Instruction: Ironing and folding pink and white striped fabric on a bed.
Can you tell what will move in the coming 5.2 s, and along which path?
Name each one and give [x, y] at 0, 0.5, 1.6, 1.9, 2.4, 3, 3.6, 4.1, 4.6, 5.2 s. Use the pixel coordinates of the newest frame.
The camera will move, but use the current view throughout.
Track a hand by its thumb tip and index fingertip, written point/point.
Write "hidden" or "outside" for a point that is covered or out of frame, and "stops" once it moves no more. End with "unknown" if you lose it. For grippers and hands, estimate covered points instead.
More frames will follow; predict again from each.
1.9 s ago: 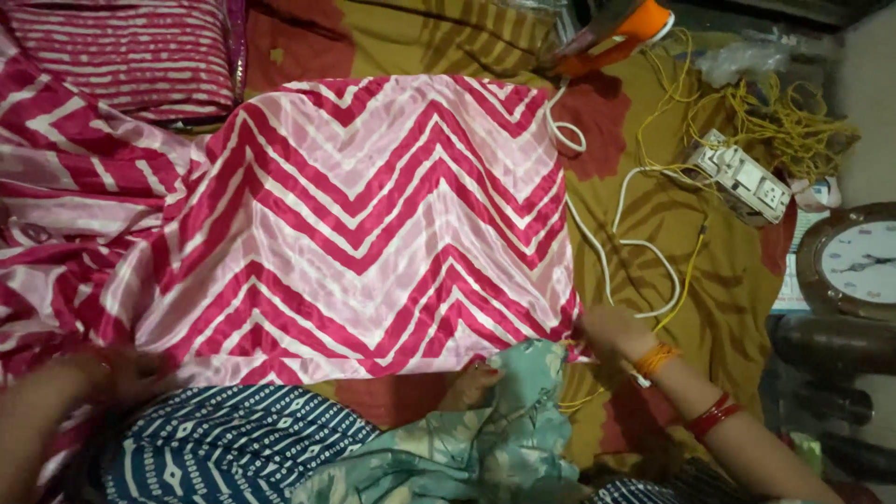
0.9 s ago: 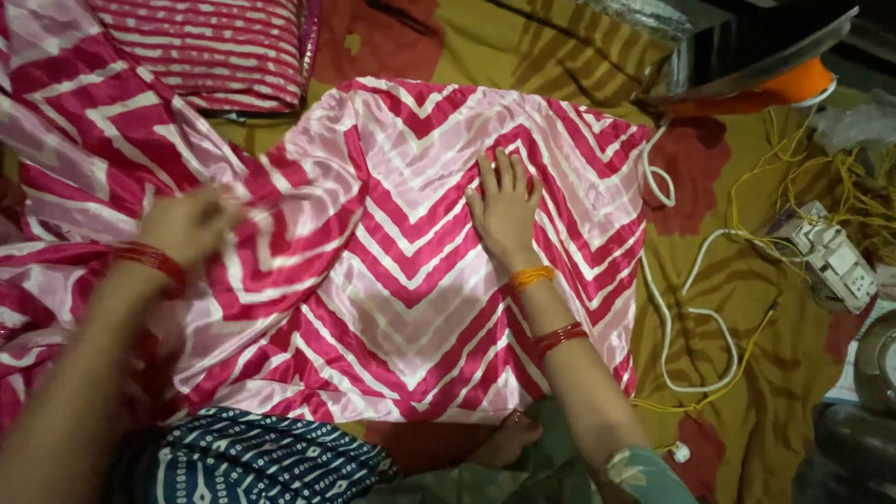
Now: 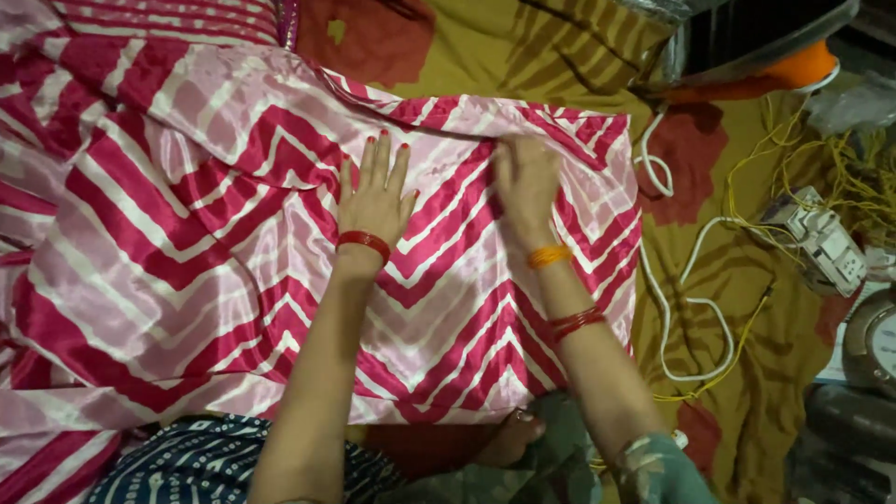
pink and white zigzag fabric: [308, 252] [303, 256] [305, 252] [312, 208] [332, 219] stops
left hand: [415, 192]/[407, 149] [416, 196]/[406, 150] [402, 201]/[393, 157] [408, 261]/[392, 217] [390, 268]/[375, 228] [371, 284]/[344, 244] [441, 328]/[433, 283] [421, 320]/[401, 277] [478, 383]/[468, 324] [466, 331]/[466, 290]
right hand: [501, 154]/[505, 143] [551, 125]/[554, 108] [534, 202]/[563, 172] [452, 256]/[472, 217] [583, 277]/[614, 249] [471, 330]/[494, 288] [543, 326]/[578, 299] [621, 329]/[655, 317] [499, 324]/[520, 287] [478, 319]/[499, 281]

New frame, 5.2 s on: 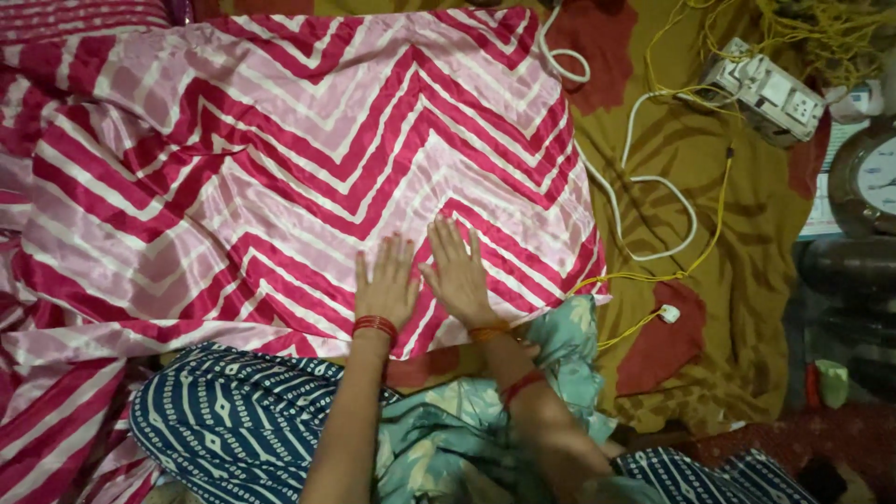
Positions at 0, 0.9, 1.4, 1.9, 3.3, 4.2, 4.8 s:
orange and white electric iron: outside outside outside [449, 186] [359, 248] [419, 222] [428, 228]
left hand: [413, 276]/[404, 238] [329, 244]/[298, 209] [333, 248]/[303, 212] [329, 250]/[298, 214] [305, 259]/[267, 225] stops
right hand: [420, 263]/[432, 224] outside outside [502, 173]/[507, 143] [379, 250]/[371, 229] [437, 235]/[439, 214] [518, 227]/[521, 220]

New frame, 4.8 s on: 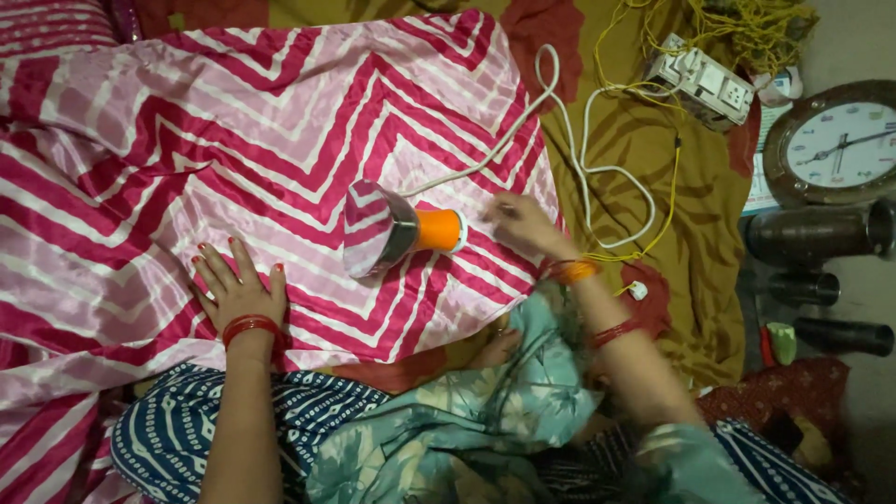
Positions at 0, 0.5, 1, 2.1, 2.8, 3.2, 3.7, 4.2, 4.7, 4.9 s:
long yellow wire with plug: [678, 143] [676, 143] [656, 170] [678, 175] stops
left hand: [277, 268]/[230, 238] [276, 268]/[229, 238] [272, 264]/[224, 234] [363, 211]/[354, 181] [296, 230]/[294, 196] [227, 274]/[261, 250] [215, 293]/[249, 270] stops
right hand: [488, 224]/[490, 217] [595, 297]/[581, 274] [633, 340]/[625, 331] [453, 239]/[445, 209] [455, 240]/[443, 210] [458, 246]/[439, 222] [468, 245]/[444, 228] [465, 248]/[440, 234] stops

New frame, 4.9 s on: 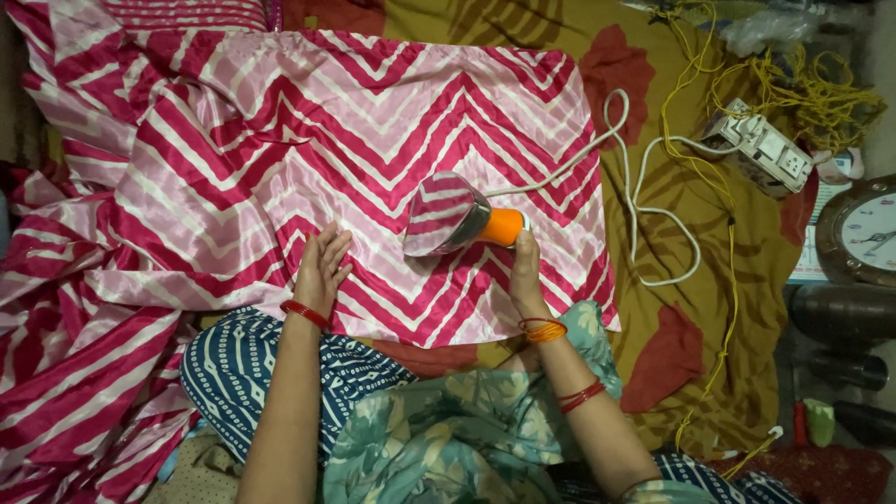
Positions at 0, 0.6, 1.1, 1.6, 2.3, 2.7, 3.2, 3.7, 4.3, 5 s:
orange and white electric iron: [462, 218] [460, 217] [461, 218] [462, 218] [463, 213] [460, 216] [461, 216] [461, 215] [462, 219] [416, 206]
left hand: [308, 234]/[335, 225] [382, 226]/[381, 192] [356, 237]/[368, 206] [422, 284]/[413, 256] [494, 229]/[494, 219] [487, 228]/[495, 222] [488, 229]/[494, 221] [489, 227]/[496, 223] [480, 228]/[493, 228] [414, 219]/[448, 216]
right hand: [526, 233]/[503, 225] [525, 232]/[502, 221] [525, 231]/[501, 219] [538, 221]/[526, 203] [516, 231]/[525, 217] [517, 232]/[524, 221] [527, 222]/[525, 214] [526, 238]/[526, 223] [519, 237]/[525, 217] [448, 240]/[469, 221]

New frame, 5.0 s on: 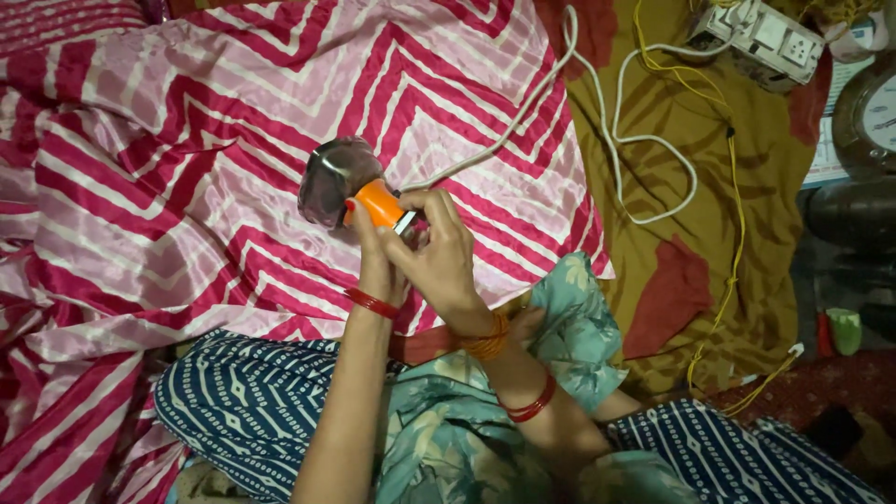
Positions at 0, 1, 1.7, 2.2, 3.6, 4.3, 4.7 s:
orange and white electric iron: [356, 190] [314, 147] [311, 142] [371, 191] [436, 189] stops
left hand: [352, 207]/[397, 193] [292, 143]/[378, 170] [296, 137]/[369, 160] [388, 208]/[427, 225] [294, 223]/[329, 191] [312, 238]/[317, 189] [322, 218]/[294, 196]
right hand: [386, 230]/[405, 203] [374, 218]/[381, 165] [337, 222]/[342, 158] [423, 231]/[415, 200] [463, 211]/[469, 175] [453, 206]/[461, 173] [457, 204]/[459, 183]

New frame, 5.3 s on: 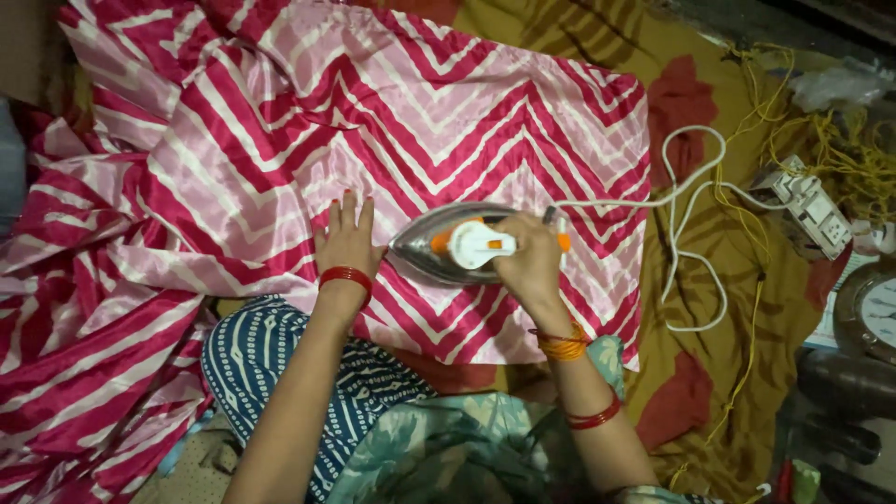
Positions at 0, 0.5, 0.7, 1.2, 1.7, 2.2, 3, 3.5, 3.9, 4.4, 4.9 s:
orange and white electric iron: [469, 245] [452, 260] [447, 252] [424, 181] [473, 250] [494, 169] [526, 236] [553, 166] [562, 245] [607, 184] [626, 227]
left hand: [388, 250]/[367, 195] [374, 218]/[346, 182] [373, 221]/[345, 183] [374, 219]/[348, 181] [422, 232]/[414, 192] [426, 236]/[416, 193] [440, 220]/[422, 180] stops
right hand: [498, 244]/[499, 233] [443, 266]/[461, 249] [434, 254]/[457, 248] [412, 171]/[440, 171] [465, 236]/[489, 237] [494, 152]/[518, 163] [526, 221]/[547, 230] [557, 141]/[579, 157] [567, 226]/[587, 234] [610, 165]/[628, 178] [634, 203]/[650, 215]

